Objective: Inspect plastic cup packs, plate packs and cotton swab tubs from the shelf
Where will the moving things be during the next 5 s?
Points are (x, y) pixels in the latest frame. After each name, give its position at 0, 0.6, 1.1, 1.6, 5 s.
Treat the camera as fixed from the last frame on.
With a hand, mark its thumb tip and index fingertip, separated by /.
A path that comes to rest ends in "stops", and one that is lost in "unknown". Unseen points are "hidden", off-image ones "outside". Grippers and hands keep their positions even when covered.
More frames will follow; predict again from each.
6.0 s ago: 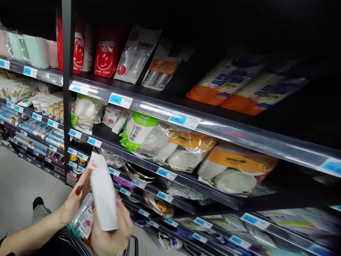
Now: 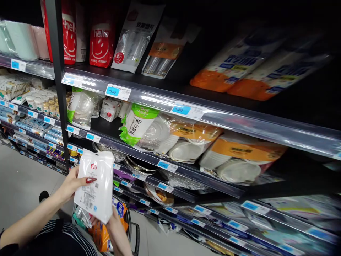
white pack of clear plastic cups: (96, 185) (92, 182) (85, 189) (78, 183) (93, 169)
left hand: (93, 180)/(94, 174) (88, 171)/(89, 172) (92, 198)/(90, 172) (70, 181)/(81, 179) (84, 151)/(100, 160)
right hand: (111, 201)/(98, 192) (102, 202)/(101, 190) (82, 209)/(97, 202) (81, 220)/(98, 200) (122, 204)/(112, 199)

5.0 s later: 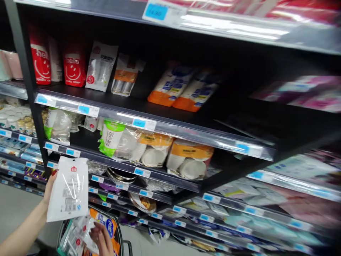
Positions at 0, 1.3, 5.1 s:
white pack of clear plastic cups: (69, 188) (74, 205) hidden
left hand: (58, 170)/(76, 178) (58, 196)/(72, 195) unknown

